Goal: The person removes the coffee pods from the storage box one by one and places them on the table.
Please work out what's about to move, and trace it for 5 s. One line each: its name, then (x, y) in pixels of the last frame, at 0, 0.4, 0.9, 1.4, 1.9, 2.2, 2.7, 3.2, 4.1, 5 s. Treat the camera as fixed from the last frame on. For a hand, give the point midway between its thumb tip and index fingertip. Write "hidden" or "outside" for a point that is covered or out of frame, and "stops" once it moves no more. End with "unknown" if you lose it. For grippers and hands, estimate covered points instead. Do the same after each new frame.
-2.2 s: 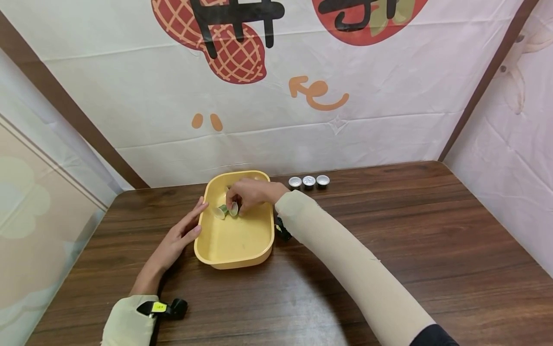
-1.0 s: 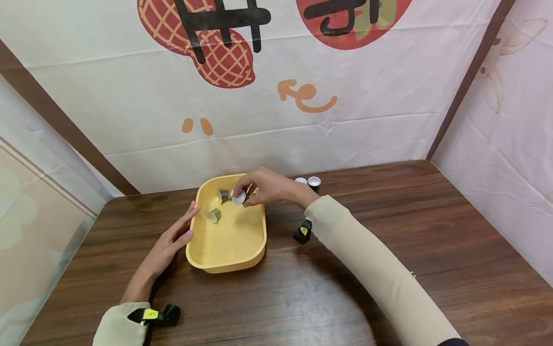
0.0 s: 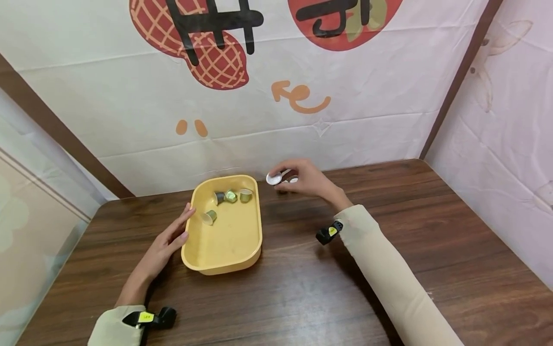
green coffee pod with silver lid: (274, 179) (295, 174) (311, 171) (320, 175) (324, 179) stops
right hand: (262, 182) (282, 176) (298, 173) (306, 176) (310, 181) (310, 182) (310, 181) (313, 179) (293, 172) (224, 189)

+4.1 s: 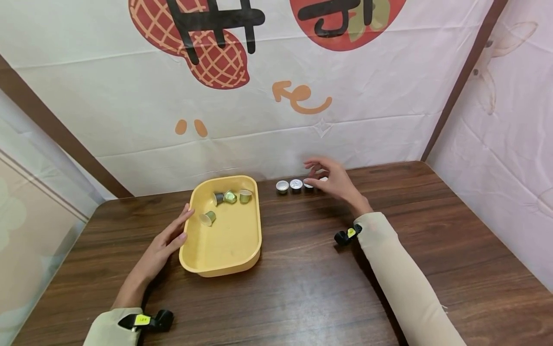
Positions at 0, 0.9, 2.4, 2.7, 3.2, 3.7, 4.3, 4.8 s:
right hand: (294, 173) (224, 190) (202, 224) (204, 226) (204, 225) (203, 226) (203, 226) (202, 216)

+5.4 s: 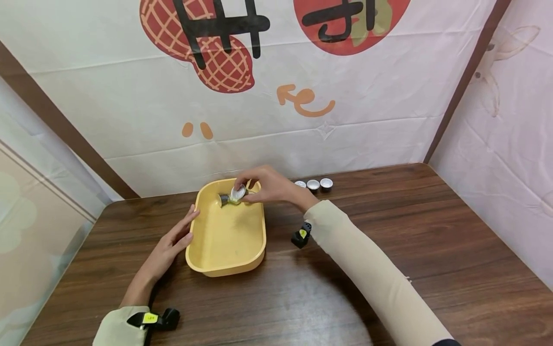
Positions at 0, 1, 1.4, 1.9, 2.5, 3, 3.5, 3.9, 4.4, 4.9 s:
green coffee pod with silver lid: (239, 192) (303, 169) (321, 170) (304, 189) (290, 202) (289, 205) stops
right hand: (227, 195) (291, 172) (307, 173) (292, 190) (278, 204) (277, 207) (277, 207) (276, 207) (275, 196) (248, 198)

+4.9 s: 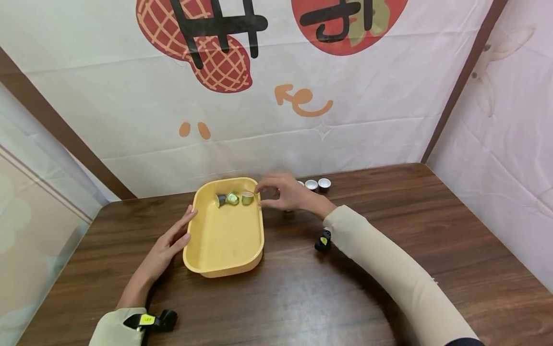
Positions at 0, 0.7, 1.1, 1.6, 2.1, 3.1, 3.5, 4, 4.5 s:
green coffee pod with silver lid: (247, 198) (248, 198) (246, 199) (244, 198) (243, 201) (240, 198) (237, 202) (236, 208) (236, 210)
right hand: (247, 198) (232, 199) (231, 201) (230, 198) (228, 197) (229, 199) (225, 206) (225, 213) (227, 214)

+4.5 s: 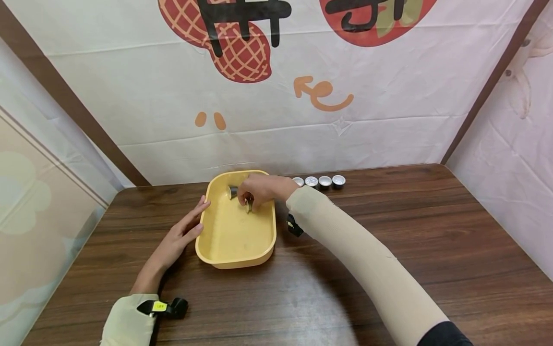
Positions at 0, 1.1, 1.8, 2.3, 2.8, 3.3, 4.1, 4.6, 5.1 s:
green coffee pod with silver lid: (248, 204) (251, 191) (286, 181) (311, 181) (319, 192) (318, 199) stops
right hand: (239, 207) (239, 196) (271, 183) (295, 183) (303, 193) (303, 200) (304, 201) (308, 199) (309, 190)

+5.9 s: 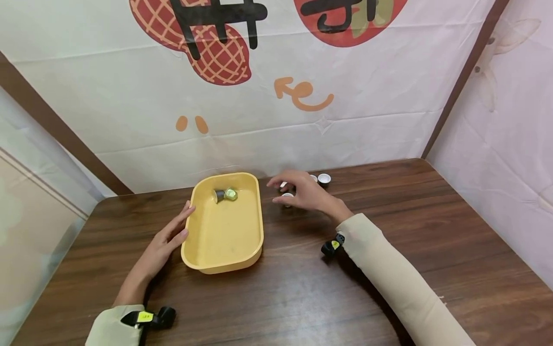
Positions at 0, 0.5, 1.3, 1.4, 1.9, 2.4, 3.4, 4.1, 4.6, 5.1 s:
green coffee pod with silver lid: (231, 194) (231, 194) (231, 194) (231, 195) (230, 198) (230, 206) (231, 210) (230, 202) (245, 187) (269, 178)
right hand: (259, 194) (231, 189) (217, 198) (218, 197) (216, 197) (216, 209) (220, 214) (217, 207) (231, 191) (255, 182)

